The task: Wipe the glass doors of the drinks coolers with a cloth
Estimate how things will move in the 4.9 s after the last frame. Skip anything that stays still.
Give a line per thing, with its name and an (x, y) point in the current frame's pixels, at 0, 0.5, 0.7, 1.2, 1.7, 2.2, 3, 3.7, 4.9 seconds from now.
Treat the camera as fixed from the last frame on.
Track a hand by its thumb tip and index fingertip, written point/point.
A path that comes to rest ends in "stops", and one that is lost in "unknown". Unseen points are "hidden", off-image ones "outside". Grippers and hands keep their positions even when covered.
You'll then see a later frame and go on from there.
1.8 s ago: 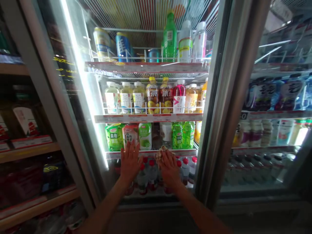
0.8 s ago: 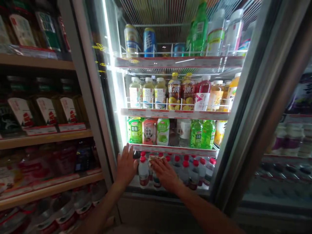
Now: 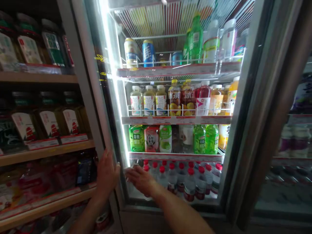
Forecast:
crumpled beige patterned cloth: (129, 173) (181, 159) (203, 140) (216, 153) (223, 152) (220, 141) (210, 113) (216, 110) (210, 112)
left hand: (117, 161)/(112, 148) (153, 156)/(155, 143) (165, 157)/(170, 145) (175, 156)/(180, 144) (175, 154)/(181, 142) (174, 142)/(176, 128) (173, 143)/(175, 129) (167, 140)/(167, 125) (169, 138)/(163, 124)
right hand: (131, 180)/(125, 174) (186, 167)/(179, 161) (201, 153)/(197, 146) (217, 161)/(210, 155) (223, 158)/(219, 147) (220, 145)/(217, 135) (205, 124)/(203, 114) (210, 120)/(210, 108) (206, 124)/(202, 113)

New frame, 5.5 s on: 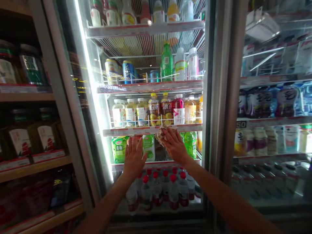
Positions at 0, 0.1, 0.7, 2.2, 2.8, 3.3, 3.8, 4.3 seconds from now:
crumpled beige patterned cloth: (163, 135) (180, 125) (196, 119) (155, 122) (152, 123) (151, 119) (154, 116) (154, 112)
left hand: (145, 152)/(142, 138) (145, 152)/(143, 138) (147, 152)/(143, 138) (160, 126)/(158, 117) (154, 128)/(157, 120) (152, 124)/(154, 115) (158, 122)/(160, 113) (156, 117)/(157, 107)
right hand: (167, 142)/(160, 136) (179, 135)/(175, 127) (191, 127)/(190, 117) (188, 136)/(189, 125) stops

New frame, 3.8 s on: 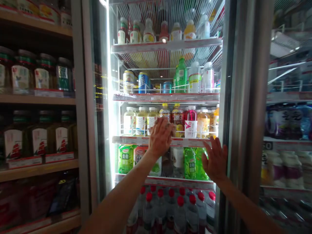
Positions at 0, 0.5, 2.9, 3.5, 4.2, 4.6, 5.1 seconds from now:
crumpled beige patterned cloth: (166, 127) (166, 123) (142, 117) (162, 115) (122, 105) (151, 111) (153, 111)
left hand: (169, 134)/(173, 124) (168, 128)/(170, 118) (149, 121)/(150, 112) (161, 121)/(164, 112) (138, 109)/(136, 99) (155, 115)/(156, 105) (158, 115)/(159, 105)
right hand: (202, 153)/(204, 142) (202, 153)/(204, 142) (207, 147)/(202, 132) (198, 141)/(196, 129) (199, 141)/(197, 129) (200, 141)/(196, 130) (201, 143)/(198, 132)

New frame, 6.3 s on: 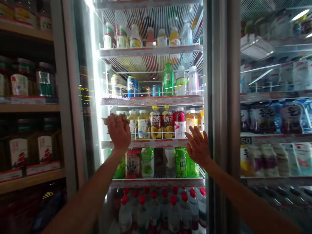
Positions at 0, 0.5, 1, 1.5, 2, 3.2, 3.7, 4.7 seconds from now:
crumpled beige patterned cloth: (116, 120) (116, 124) (117, 128) (117, 133) (157, 132) (190, 182) (167, 195) (124, 211)
right hand: (188, 143)/(184, 132) (188, 143)/(184, 132) (188, 143)/(184, 132) (189, 143)/(185, 132) (159, 144)/(155, 131) (196, 190)/(186, 182) (177, 202)/(167, 194) (128, 221)/(117, 211)

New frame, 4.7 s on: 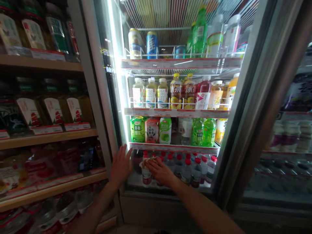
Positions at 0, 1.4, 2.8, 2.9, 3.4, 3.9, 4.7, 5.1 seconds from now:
crumpled beige patterned cloth: (148, 163) (193, 159) (196, 161) (198, 152) (200, 132) (199, 117) (147, 131) (129, 130)
left hand: (129, 160)/(131, 148) (164, 158)/(170, 147) (173, 154)/(179, 143) (172, 152)/(177, 141) (167, 145)/(171, 133) (159, 144)/(162, 132) (128, 146)/(128, 133) (119, 145)/(119, 131)
right hand: (152, 170)/(143, 162) (199, 166)/(191, 159) (202, 168)/(194, 161) (203, 161)/(195, 154) (200, 145)/(194, 138) (195, 133)/(190, 125) (151, 142)/(142, 137) (135, 139)/(125, 133)

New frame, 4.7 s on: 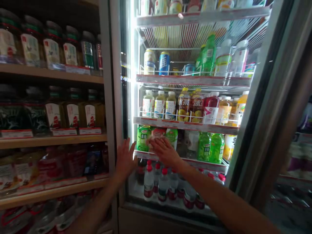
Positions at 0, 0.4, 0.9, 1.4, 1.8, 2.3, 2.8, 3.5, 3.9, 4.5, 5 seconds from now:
crumpled beige patterned cloth: (154, 142) (136, 139) (146, 124) (192, 117) (211, 122) (244, 119) (246, 111) (213, 115) (193, 116) (224, 97) (243, 89)
left hand: (134, 154)/(135, 142) (126, 153)/(127, 139) (127, 147)/(128, 134) (147, 139)/(149, 127) (162, 137)/(165, 125) (168, 136)/(171, 125) (166, 132)/(169, 120) (164, 129)/(164, 118) (166, 125)/(166, 114) (163, 122)/(165, 110) (167, 120)/(169, 108)
right hand: (156, 153)/(149, 147) (141, 148)/(133, 142) (149, 137)/(141, 130) (189, 135)/(184, 127) (207, 139)/(202, 131) (234, 134)/(234, 122) (236, 126)/(237, 113) (214, 126)/(208, 116) (199, 124)/(192, 115) (219, 109)/(216, 97) (229, 100)/(226, 88)

